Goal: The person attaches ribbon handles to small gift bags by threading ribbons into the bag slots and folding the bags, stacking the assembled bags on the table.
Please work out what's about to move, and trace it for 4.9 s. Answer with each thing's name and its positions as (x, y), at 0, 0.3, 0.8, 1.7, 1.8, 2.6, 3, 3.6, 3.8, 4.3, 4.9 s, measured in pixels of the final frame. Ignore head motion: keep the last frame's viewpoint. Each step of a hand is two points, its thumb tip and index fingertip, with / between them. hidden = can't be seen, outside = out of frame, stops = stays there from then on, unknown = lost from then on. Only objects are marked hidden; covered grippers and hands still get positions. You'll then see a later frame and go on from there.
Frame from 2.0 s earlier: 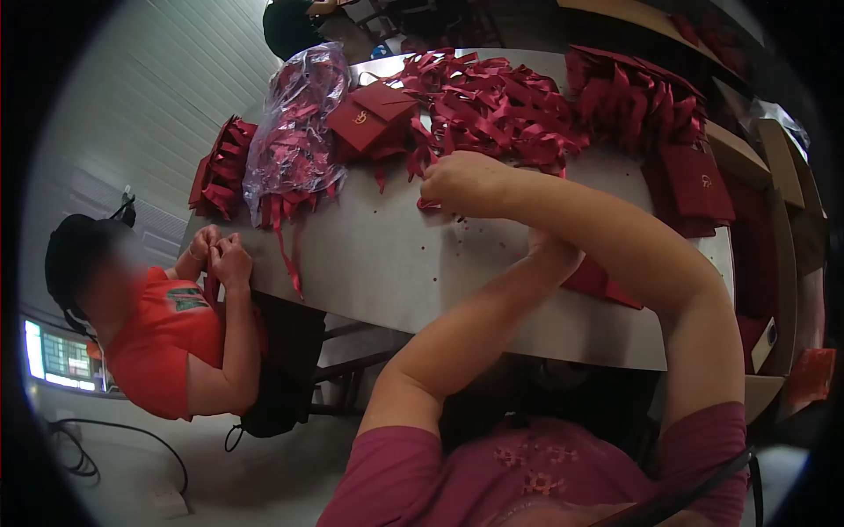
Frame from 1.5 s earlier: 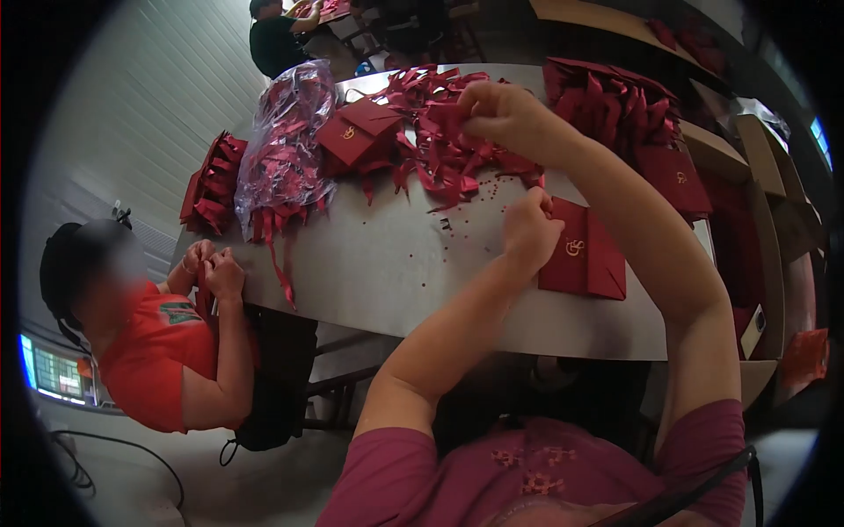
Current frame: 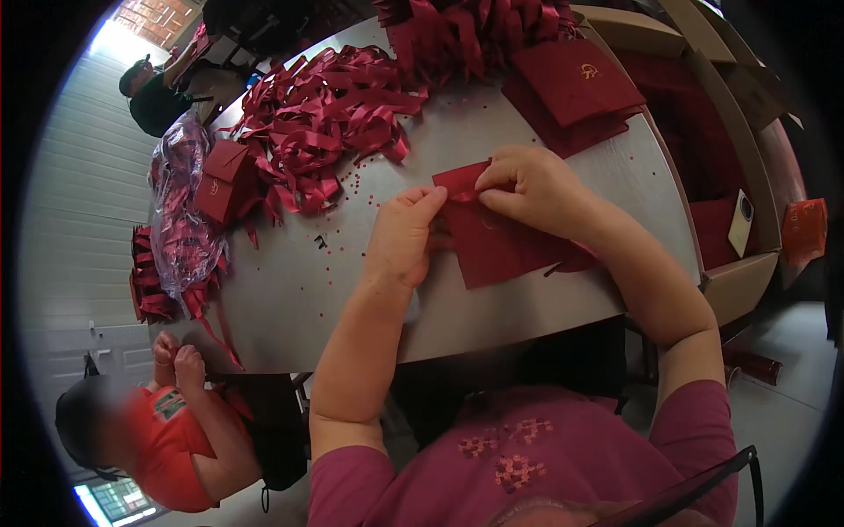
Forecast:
red paper gift bag with gold logo: (501, 235) (501, 244) (500, 228) (502, 233) (502, 233) (498, 239) (498, 238) (494, 231) (493, 232) (500, 235) (496, 251)
red satin ribbon: (527, 227) (556, 198) (556, 243) (578, 256) (580, 256) (579, 257) (576, 256) (570, 254) (572, 255) (571, 253) (460, 187)
left hand: (440, 185)/(453, 191) (450, 185)/(461, 192) (437, 181)/(447, 174) (447, 186)/(459, 177) (450, 188)/(462, 176) (448, 208)/(465, 178) (453, 200)/(464, 180) (451, 202)/(451, 184) (452, 203)/(448, 199) (456, 201)/(460, 186) (457, 201)/(456, 183)
right hand: (483, 202)/(480, 189) (475, 196)/(476, 182) (482, 173)/(478, 173) (479, 194)/(476, 195) (481, 193)/(478, 196) (480, 215)/(473, 213) (474, 207)/(468, 205) (469, 184)/(467, 186) (472, 186)/(471, 187) (476, 190)/(479, 188) (469, 193)/(473, 185)

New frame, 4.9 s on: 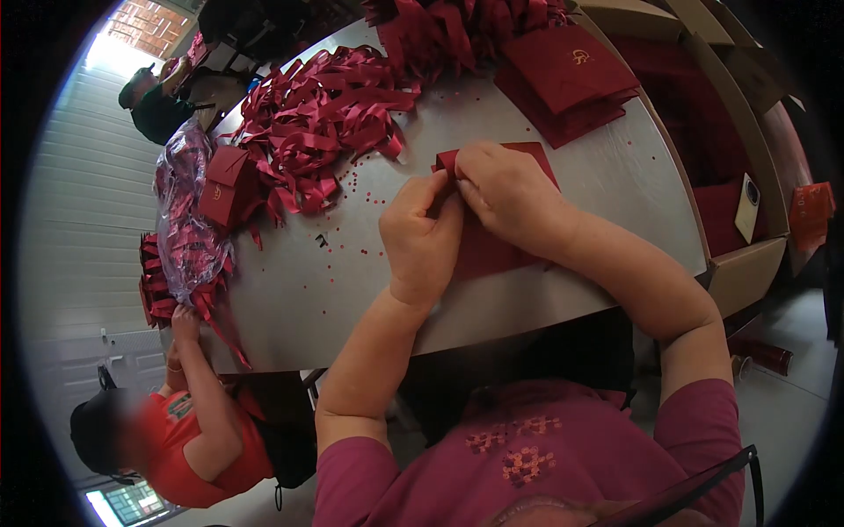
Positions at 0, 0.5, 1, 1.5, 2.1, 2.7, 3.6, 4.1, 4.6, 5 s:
red paper gift bag with gold logo: (491, 242) (498, 232) (509, 215) (496, 201) (483, 207) (492, 227) (508, 224) (520, 227) (522, 230) (514, 228)
red satin ribbon: (451, 179) (561, 257) (535, 187) (491, 154) (491, 150) (505, 140) (479, 167) stops
left hand: (449, 193)/(447, 175) (443, 193)/(448, 176) (439, 198)/(433, 193) (419, 194)/(417, 186) (423, 188)/(420, 187) (461, 192)/(458, 205) (461, 231)/(455, 226) (470, 235)/(461, 216) (486, 237)/(473, 216) (458, 226)/(455, 201)
right hand: (460, 185)/(464, 176) (475, 185)/(472, 181) (573, 200)/(543, 150) (694, 131)/(642, 71) (478, 221)/(475, 216) (478, 196)/(474, 183) (494, 207)/(495, 203) (504, 210)/(499, 203) (505, 213)/(498, 208) (502, 214)/(492, 208)

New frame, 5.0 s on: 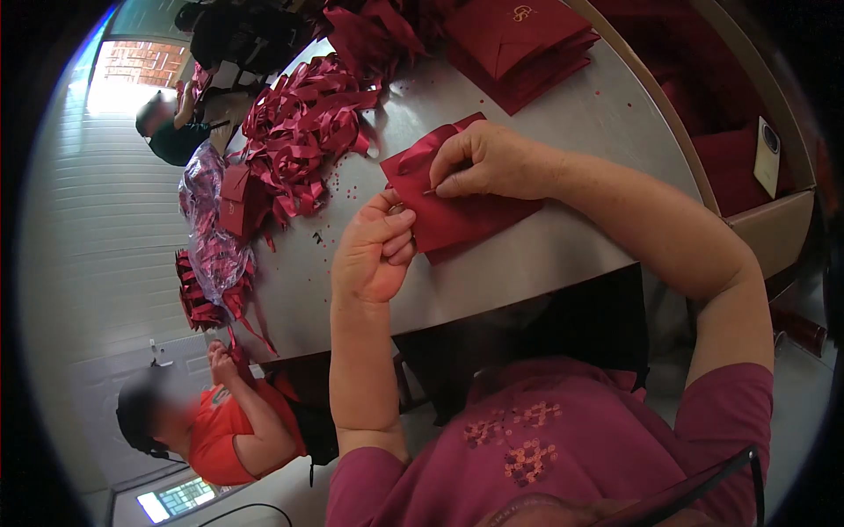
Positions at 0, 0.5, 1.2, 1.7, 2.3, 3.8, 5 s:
red paper gift bag with gold logo: (464, 206) (463, 206) (461, 203) (435, 188) (443, 177) (440, 148) (440, 185)
red satin ribbon: (419, 154) (419, 164) (415, 158) (422, 155) (431, 152) (438, 127) (447, 167)
left hand: (405, 212)/(403, 188) (429, 234)/(427, 184) (416, 211)/(403, 200) (417, 225)/(410, 213) (422, 224)/(421, 211) (423, 218)/(427, 192) (420, 233)/(416, 231)
right hand: (445, 193)/(439, 189) (445, 192)/(441, 191) (446, 188)/(442, 184) (458, 229)/(456, 221) (448, 230)/(454, 219) (443, 209)/(444, 196) (444, 128)/(431, 105)

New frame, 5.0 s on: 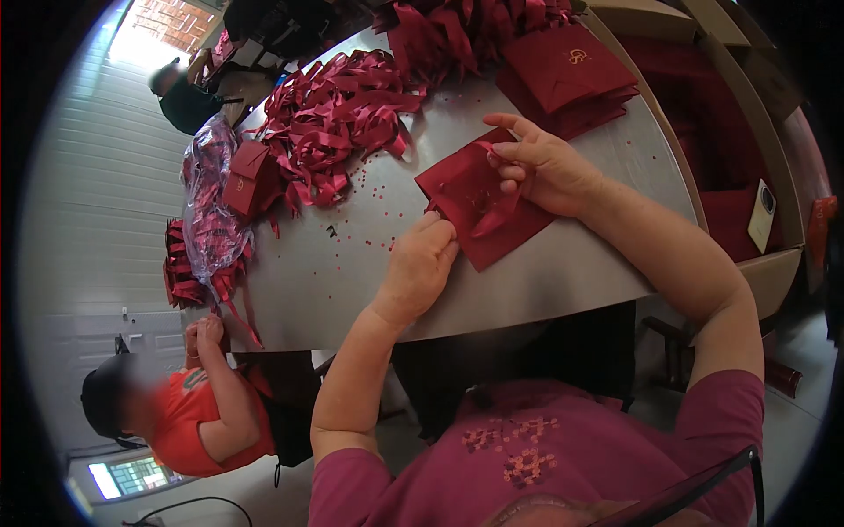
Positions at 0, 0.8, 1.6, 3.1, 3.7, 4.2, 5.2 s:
red paper gift bag with gold logo: (483, 200) (485, 199) (489, 198) (483, 228) (482, 234) (481, 219) (470, 222)
red satin ribbon: (493, 184) (481, 168) (447, 197) stops
red satin ribbon: hidden hidden hidden hidden (365, 150) (460, 142) (500, 129)
left hand: (454, 243)/(450, 241) (411, 224)/(411, 224) (361, 240)/(353, 216) (437, 194)/(414, 174) (437, 215)/(432, 204) (430, 213)/(432, 195) (421, 194)/(428, 189)
right hand: (499, 148)/(484, 123) (492, 156)/(476, 132) (482, 165)/(472, 151) (486, 202)/(483, 188) (386, 149)/(391, 146) (496, 133)/(467, 113) (464, 188)/(463, 178)

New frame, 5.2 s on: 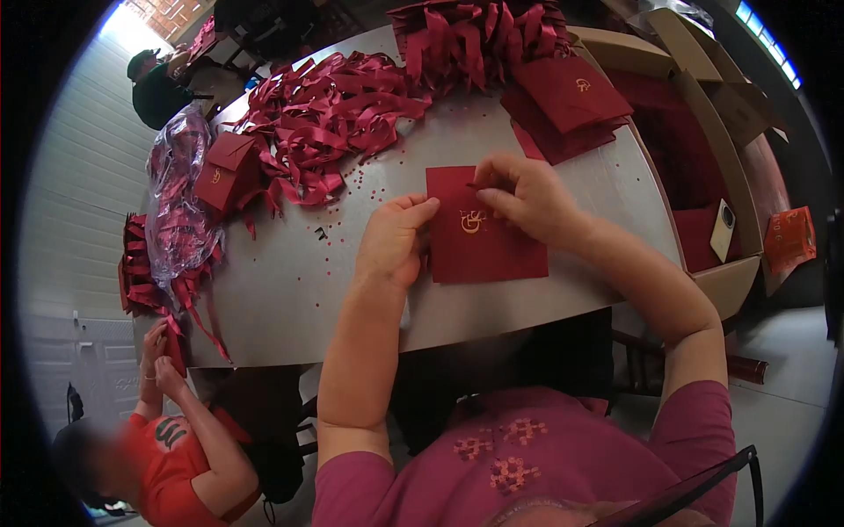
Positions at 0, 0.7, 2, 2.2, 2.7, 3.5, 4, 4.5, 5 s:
red paper gift bag with gold logo: (485, 228) (490, 232) (483, 236) (483, 239) (473, 246) (499, 242) (501, 247) (497, 245) (503, 232)
red satin ribbon: (525, 142) (550, 175) (542, 176) (537, 172) (527, 170) (541, 170) (528, 154) (475, 213) (499, 208)
left hand: (437, 197)/(441, 194) (446, 192)/(452, 183) (427, 180)/(435, 180) (440, 191)/(440, 186) (443, 205)/(443, 200) (453, 205)/(460, 200) (440, 216)/(440, 210) (394, 214)/(392, 210) (460, 211)/(456, 201)
right hand: (485, 195)/(483, 184) (483, 205)/(482, 198) (470, 199)/(466, 197) (467, 195)/(470, 194) (459, 206)/(459, 201) (471, 201)/(475, 188) (486, 228)/(484, 193) (488, 230)/(482, 196) (530, 211)/(491, 174)

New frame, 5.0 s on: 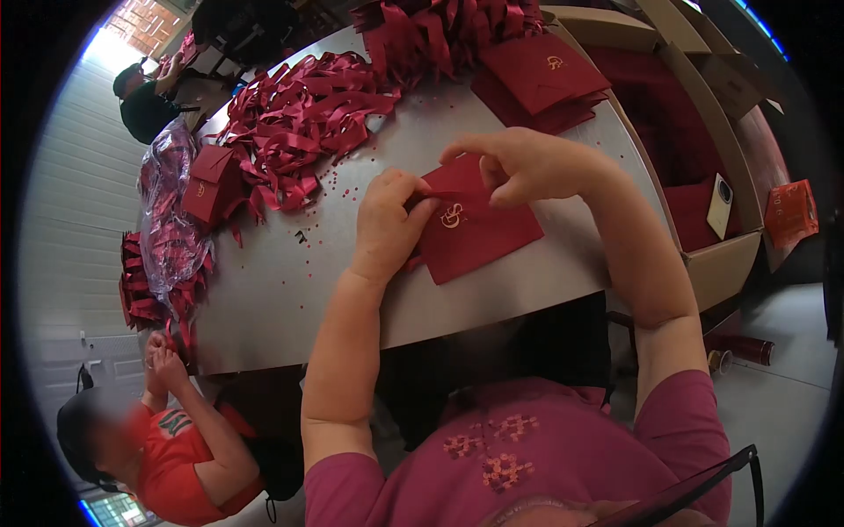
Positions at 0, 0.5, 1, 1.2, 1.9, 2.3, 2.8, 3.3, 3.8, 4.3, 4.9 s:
red paper gift bag with gold logo: (477, 221) (472, 200) (466, 204) (460, 203) (468, 177) (465, 172) (443, 184) (445, 173) (446, 173) (460, 159) (450, 173)
red satin ribbon: (468, 198) (506, 149) (450, 135) (462, 150) (455, 136) (458, 129) (431, 141) (433, 131) (431, 132) (437, 133) (428, 135)
left hand: (430, 204)/(424, 194) (422, 184)/(421, 178) (403, 164)/(404, 163) (360, 183)/(362, 200) (415, 192)/(412, 188) (416, 191)/(410, 178) (407, 206)/(399, 183) (417, 192)/(407, 176) (410, 181)/(404, 180) (429, 194)/(428, 187) (427, 207)/(435, 198)
right hand: (498, 198)/(455, 164) (585, 135)/(558, 123) (500, 93)/(489, 96) (511, 72)/(499, 77) (463, 204)/(463, 198) (461, 198)/(465, 190) (446, 199)/(449, 200) (442, 194)/(449, 191) (438, 192)/(446, 188) (442, 198)/(447, 190) (445, 166)/(447, 155)

